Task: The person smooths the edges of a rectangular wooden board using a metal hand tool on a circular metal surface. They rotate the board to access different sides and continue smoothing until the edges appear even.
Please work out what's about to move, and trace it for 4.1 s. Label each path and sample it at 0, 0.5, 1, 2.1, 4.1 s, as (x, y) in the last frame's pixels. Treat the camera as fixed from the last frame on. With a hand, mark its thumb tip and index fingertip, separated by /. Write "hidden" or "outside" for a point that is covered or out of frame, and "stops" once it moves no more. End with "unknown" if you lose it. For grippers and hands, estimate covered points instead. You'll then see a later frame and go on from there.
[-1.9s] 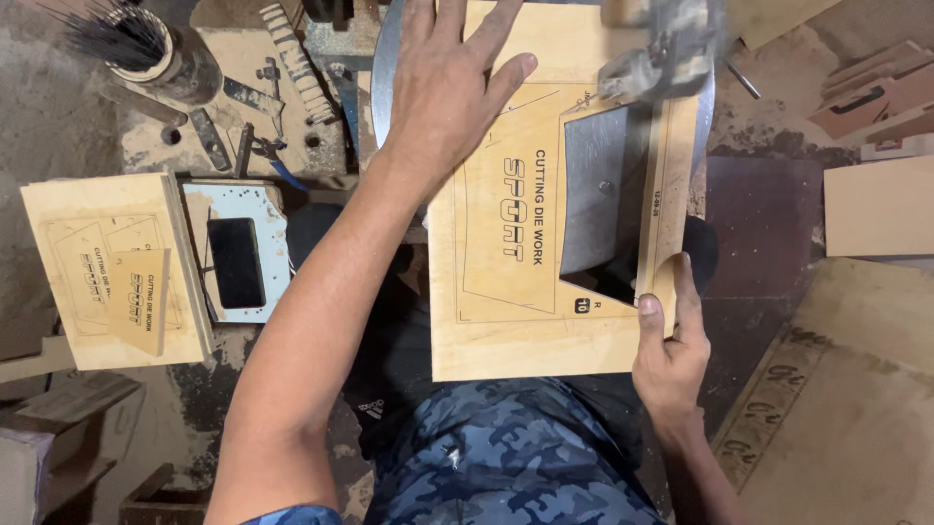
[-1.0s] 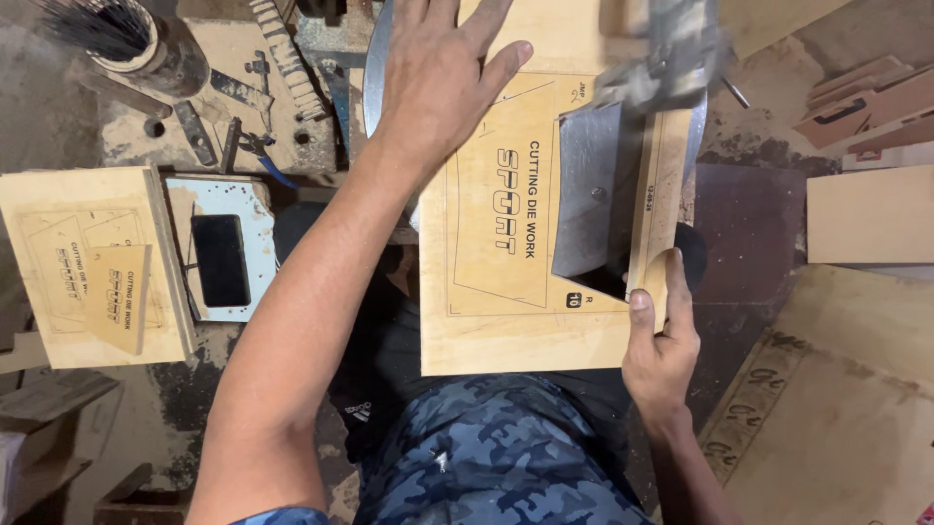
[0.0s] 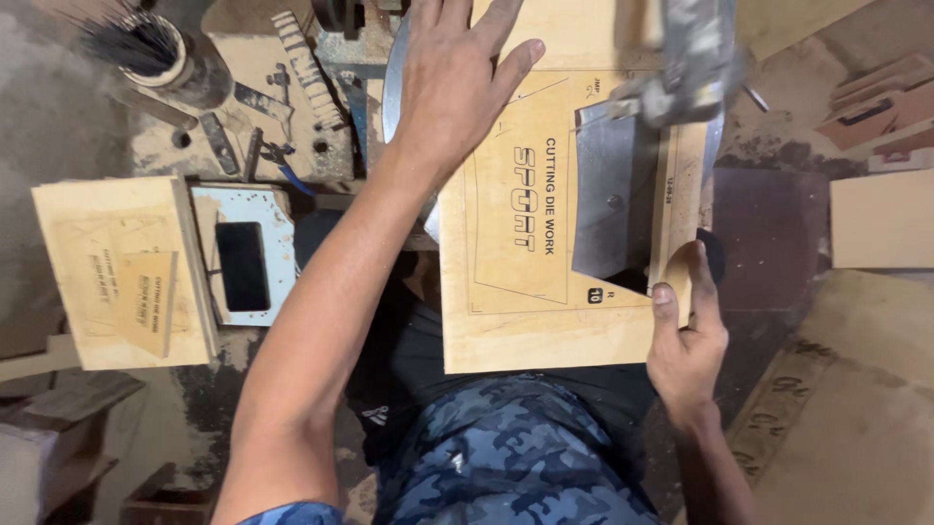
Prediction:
printed wooden board with cutout: (563, 181) (566, 184) (567, 167) (568, 159) (571, 139)
left hand: (533, 49)/outside (509, 35)/(513, 15) (529, 40)/(519, 8) (545, 61)/outside unknown
right hand: (665, 288)/(698, 247) (665, 283)/(696, 244) (666, 274)/(701, 235) (668, 265)/(700, 225) (671, 249)/(709, 207)

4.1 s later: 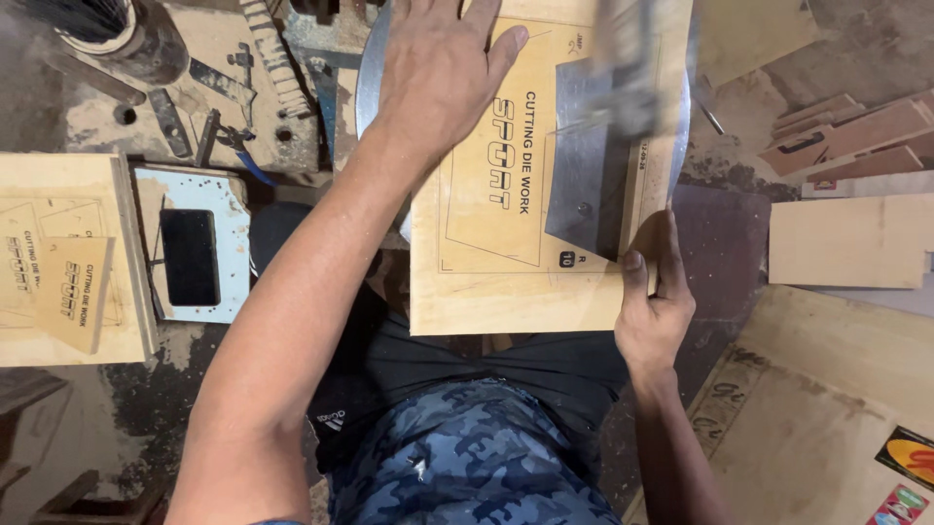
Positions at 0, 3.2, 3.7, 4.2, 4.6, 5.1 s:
printed wooden board with cutout: (543, 140) (543, 88) (540, 81) (532, 74) (534, 74) (540, 69)
right hand: (633, 254)/(668, 216) (629, 224)/(659, 180) (633, 219)/(655, 176) (628, 211)/(655, 166) (621, 210)/(648, 162) (625, 202)/(652, 161)

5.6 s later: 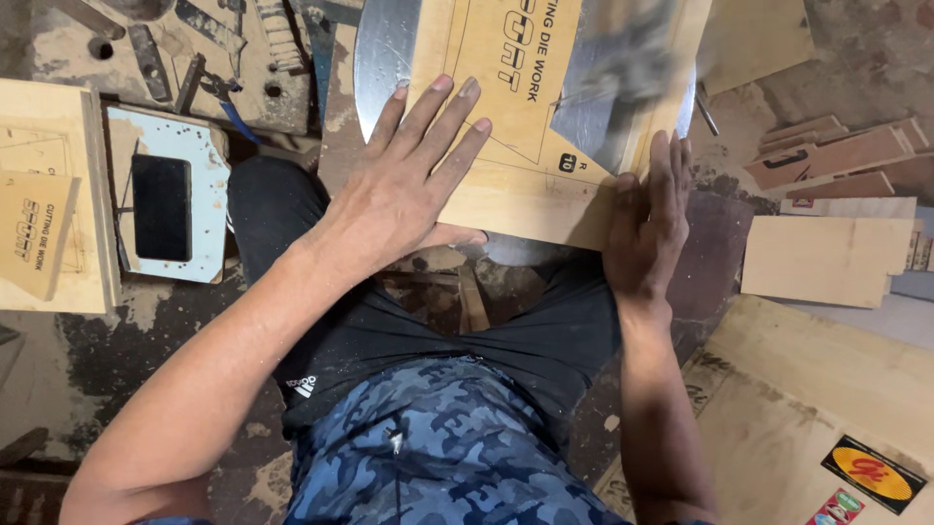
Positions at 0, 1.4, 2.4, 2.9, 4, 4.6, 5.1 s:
printed wooden board with cutout: (560, 32) (559, 13) (561, 8) (555, 1) outside outside (455, 43)
left hand: (474, 251)/(480, 123) (485, 237)/(490, 124) (484, 230)/(499, 114) (485, 225)/(498, 112) (484, 216)/(499, 102) (513, 167)/(483, 46) outside
right hand: (629, 179)/(662, 137) (624, 167)/(659, 125) (627, 162)/(656, 121) (628, 155)/(655, 115) (638, 158)/(642, 137) (532, 182)/(588, 136) (576, 178)/(595, 131)

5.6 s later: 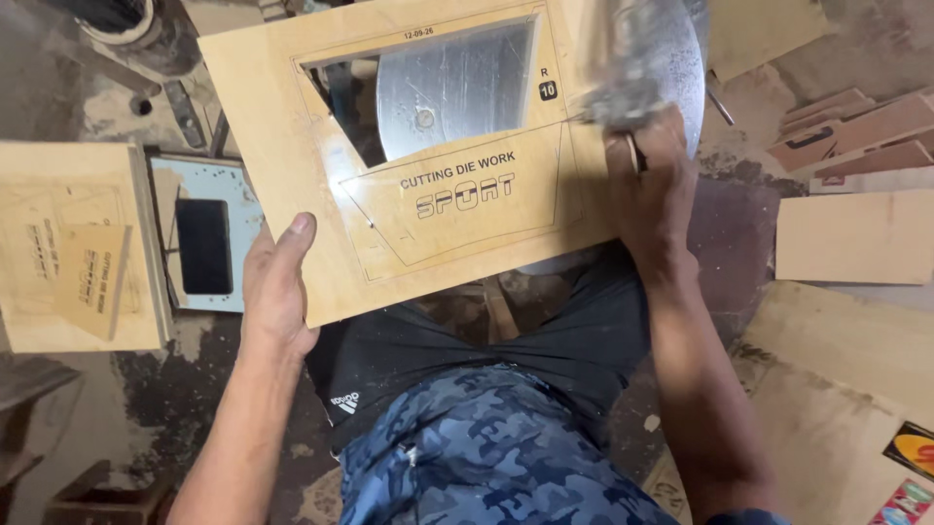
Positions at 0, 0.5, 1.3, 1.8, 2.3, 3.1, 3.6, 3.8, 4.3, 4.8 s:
printed wooden board with cutout: (438, 157) (442, 149) (437, 140) (440, 135) (440, 129) (438, 115) (439, 107) (439, 103) (438, 98) (434, 89)
left hand: (302, 221)/(321, 198) (305, 216)/(317, 192) (298, 200)/(313, 175) (297, 193)/(310, 168) (296, 184)/(311, 162) (293, 171)/(311, 152) (289, 160)/(308, 138) (290, 159)/(309, 137) (292, 154)/(310, 132) (288, 149)/(307, 130)
right hand: (619, 138)/(619, 143) (606, 153)/(613, 135) (604, 146)/(614, 108) (607, 142)/(614, 140) (615, 144)/(618, 152) (623, 127)/(612, 108) (617, 124)/(619, 101) (620, 118)/(623, 116) (624, 113)/(621, 75) (633, 98)/(615, 71)

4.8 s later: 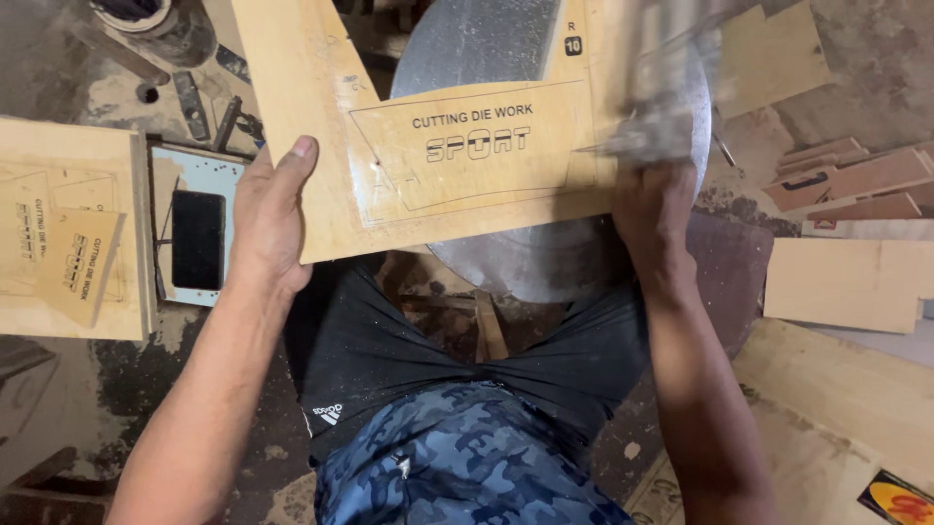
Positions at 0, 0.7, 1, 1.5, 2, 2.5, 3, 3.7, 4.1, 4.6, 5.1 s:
printed wooden board with cutout: (457, 105) (462, 98) (464, 93) (467, 89) (467, 82) (454, 78) (455, 122) (485, 225) (476, 221) (476, 212) (478, 208)
left hand: (307, 143)/(326, 127) (309, 130)/(329, 116) (311, 125)/(330, 107) (310, 121)/(332, 107) (310, 115)/(330, 102) (304, 130)/(320, 116) (264, 62)/(249, 21) (380, 295)/(393, 279) (366, 280)/(383, 258) (365, 272)/(382, 254) (369, 266)/(384, 251)
right hand: (644, 140)/(629, 112) (642, 135)/(627, 128) (647, 135)/(629, 136) (627, 134)/(653, 98) (638, 125)/(648, 109) (607, 145)/(638, 108) (594, 172)/(632, 110) (609, 156)/(601, 148) (594, 178)/(602, 140) (589, 175)/(589, 176) (593, 167)/(599, 176)

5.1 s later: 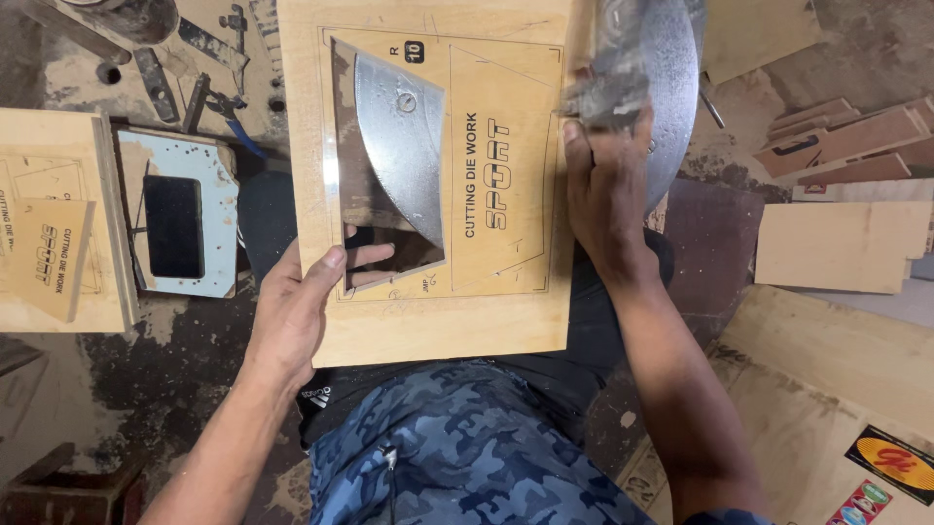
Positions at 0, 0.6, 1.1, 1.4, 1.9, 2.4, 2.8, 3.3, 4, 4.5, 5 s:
printed wooden board with cutout: (452, 179) (451, 170) (453, 165) (451, 161) (453, 154) (455, 148) (456, 137) (455, 131) (463, 123) (455, 103) (460, 97)
left hand: (339, 248)/(357, 231) (334, 240)/(356, 219) (337, 232)/(357, 214) (335, 227)/(352, 211) (334, 216)/(354, 194) (337, 211)/(355, 196) (336, 203)/(354, 187) (332, 196)/(350, 172) (333, 179)/(354, 161) (328, 162)/(349, 143) (330, 155)/(346, 133)
right hand: (573, 127)/(581, 136) (573, 118)/(582, 123) (581, 121)/(566, 109) (586, 127)/(572, 123) (587, 113)/(592, 73) (590, 106)/(592, 77) (590, 96)/(601, 48) (605, 99)/(588, 93) (618, 74)/(634, 43) (582, 151)/(580, 155) (585, 127)/(596, 75)

